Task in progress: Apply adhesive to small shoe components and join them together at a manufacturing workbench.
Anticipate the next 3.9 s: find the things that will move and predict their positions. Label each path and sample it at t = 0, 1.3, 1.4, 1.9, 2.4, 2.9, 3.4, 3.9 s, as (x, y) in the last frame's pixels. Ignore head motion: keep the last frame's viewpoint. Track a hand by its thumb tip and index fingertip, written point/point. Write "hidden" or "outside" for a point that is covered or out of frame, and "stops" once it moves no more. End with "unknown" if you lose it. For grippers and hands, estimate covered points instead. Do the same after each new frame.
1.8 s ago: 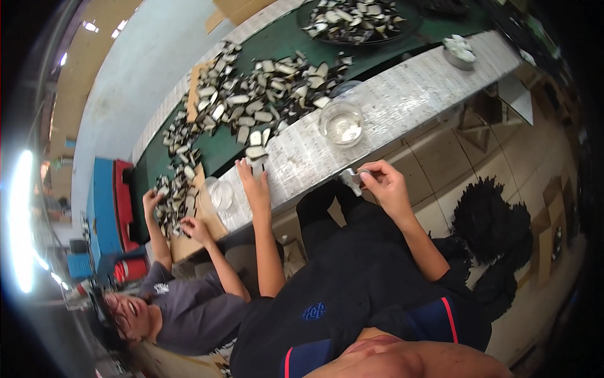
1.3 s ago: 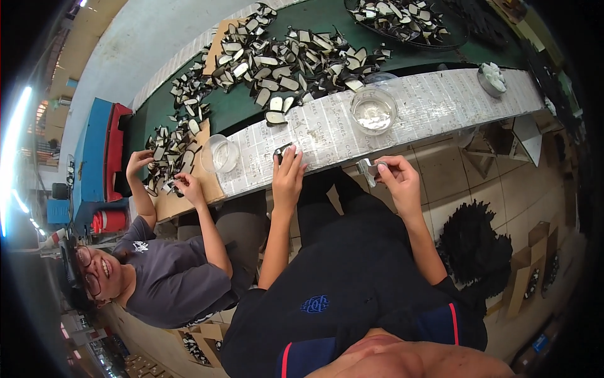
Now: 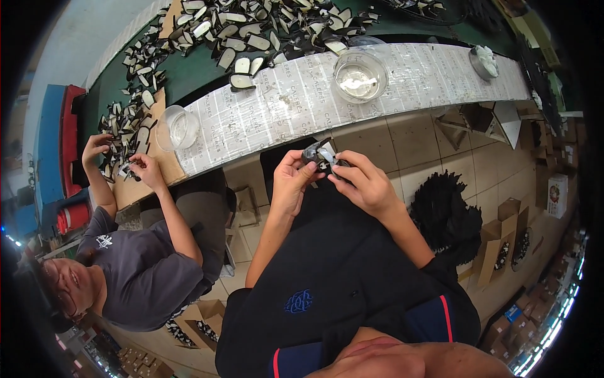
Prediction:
metal clip applicator with white sponge: (327, 154) (328, 155) (329, 152) (348, 144) (329, 155) (346, 145) (343, 146) (340, 151)
right hand: (336, 178)/(339, 169) (341, 173)/(342, 162) (343, 170)/(344, 159) (359, 158)/(363, 146) (340, 173)/(344, 160) (354, 160)/(360, 150) stops

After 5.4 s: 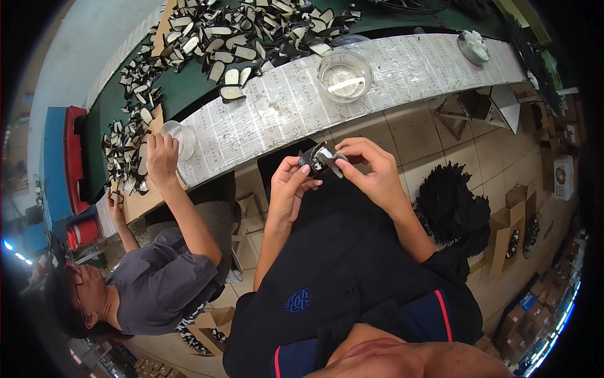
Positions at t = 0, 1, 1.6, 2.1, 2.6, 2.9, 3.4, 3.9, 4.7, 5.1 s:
metal clip applicator with white sponge: (328, 159) (366, 149) (349, 141) (341, 147) (325, 148) (318, 158) (315, 159) (323, 169) (328, 145) (337, 147)
black and white shoe heel piece: (231, 93) hidden (237, 104) (255, 133) (304, 147) (307, 156) (308, 157) (310, 156) (318, 155) (316, 154)
left hand: (306, 166)/(305, 163) outside (238, 108)/(235, 103) (254, 138)/(244, 132) (298, 157)/(290, 143) (304, 162)/(302, 149) (306, 164)/(305, 152) (305, 164)/(303, 152) (308, 165)/(306, 153) (300, 163)/(304, 154)
right hand: (341, 165)/(343, 154) (387, 144)/(382, 137) (370, 138)/(366, 133) (358, 142)/(354, 135) (337, 163)/(342, 151) (328, 178)/(331, 167) (326, 181)/(327, 171) (340, 175)/(340, 165) (339, 160)/(339, 149) (349, 153)/(352, 142)

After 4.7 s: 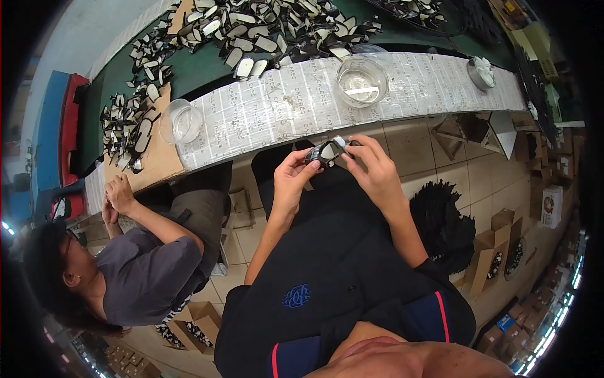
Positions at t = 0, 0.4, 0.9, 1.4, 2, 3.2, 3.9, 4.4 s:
metal clip applicator with white sponge: (341, 145) (350, 148) (332, 157) (350, 143) (353, 139) (348, 145) (336, 158) (388, 86)
black and white shoe heel piece: (325, 154) (323, 153) (317, 152) (320, 151) (320, 150) (325, 155) (319, 154) (290, 186)
left hand: (317, 162)/(315, 150) (308, 159)/(313, 151) (308, 159)/(312, 152) (304, 157)/(310, 152) (305, 157)/(311, 152) (310, 160)/(314, 152) (311, 160)/(315, 151) (297, 189)/(305, 167)
right hand: (349, 160)/(351, 149) (361, 154)/(365, 144) (341, 168)/(344, 156) (355, 157)/(361, 147) (357, 154)/(363, 144) (356, 156)/(361, 145) (346, 164)/(348, 154) (406, 87)/(404, 83)

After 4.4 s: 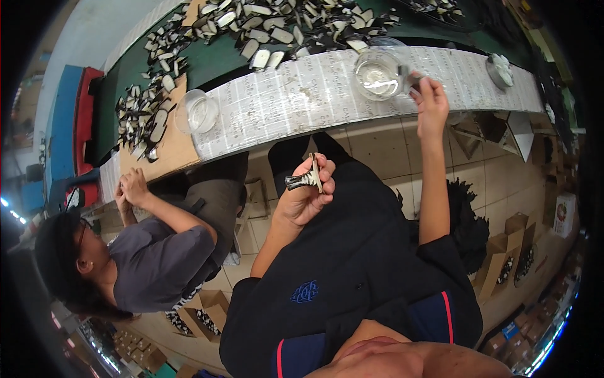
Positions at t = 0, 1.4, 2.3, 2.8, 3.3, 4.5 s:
metal clip applicator with white sponge: (408, 80) (412, 65) (408, 67) (394, 70) (391, 72) (413, 81)
black and white shoe heel piece: (306, 177) (300, 68) hidden hidden hidden hidden
black and white shoe heel piece: (281, 35) (281, 35) (272, 35) (271, 90) (263, 90) (262, 90)
left hand: (312, 180)/(321, 158) (288, 76)/(293, 69) (278, 52)/(277, 44) (262, 84)/(262, 85) (250, 91)/(255, 77) (249, 90)/(254, 76)
right hand: (425, 82)/(423, 78) (426, 71)/(422, 68) (420, 68)/(416, 67) (410, 76)/(410, 70) (396, 78)/(397, 71) (426, 80)/(425, 78)

